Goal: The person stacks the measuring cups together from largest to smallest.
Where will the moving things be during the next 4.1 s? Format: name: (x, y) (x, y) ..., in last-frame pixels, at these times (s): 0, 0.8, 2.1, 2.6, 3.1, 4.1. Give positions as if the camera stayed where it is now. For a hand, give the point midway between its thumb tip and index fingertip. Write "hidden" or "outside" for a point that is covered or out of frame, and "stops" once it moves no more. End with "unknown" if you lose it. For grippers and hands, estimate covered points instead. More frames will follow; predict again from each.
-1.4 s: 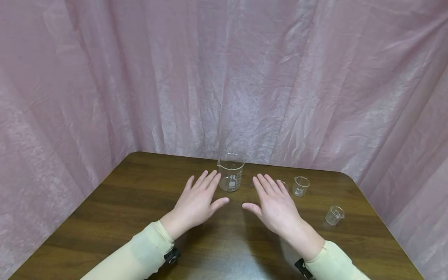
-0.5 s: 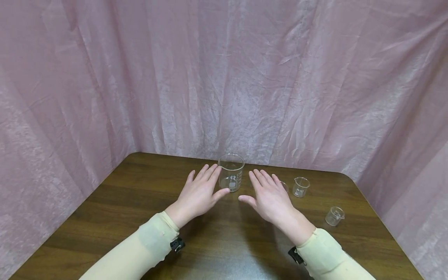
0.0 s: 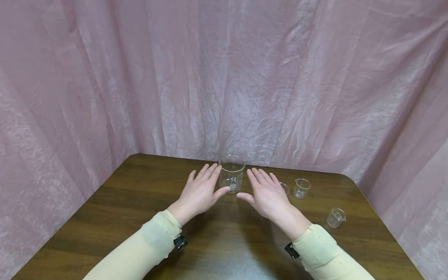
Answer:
large glass beaker: (232, 175) (232, 175) (232, 175) (231, 177) (231, 179) (231, 185)

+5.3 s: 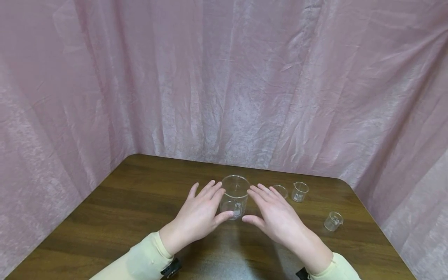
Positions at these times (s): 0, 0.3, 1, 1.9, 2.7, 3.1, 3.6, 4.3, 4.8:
large glass beaker: (234, 198) (235, 199) (238, 203) (239, 205) stops
left hand: (226, 201) (227, 203) (229, 208) (230, 210) (231, 210) (232, 207) (233, 193) stops
right hand: (243, 203) (244, 205) (247, 209) (249, 212) (251, 216) stops

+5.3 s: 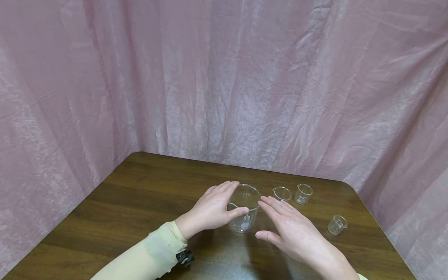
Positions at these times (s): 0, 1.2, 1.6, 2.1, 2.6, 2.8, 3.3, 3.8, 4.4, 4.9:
right hand: (254, 217) (255, 214) (265, 202) (272, 190) (274, 185) (275, 186) (278, 186) (278, 187) (278, 189) (278, 191)

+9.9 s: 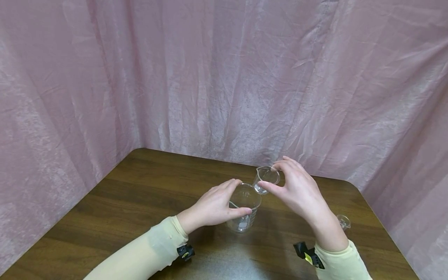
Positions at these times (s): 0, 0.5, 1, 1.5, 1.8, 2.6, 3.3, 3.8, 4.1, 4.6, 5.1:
medium glass beaker: (266, 180) (260, 183) (257, 186) (253, 190) (251, 192) (247, 198) (245, 201) (244, 203) (243, 203) (241, 204) (240, 206)
right hand: (264, 176) (257, 181) (254, 183) (251, 186) (249, 189) (244, 194) (243, 196) (242, 197) (240, 197) stops

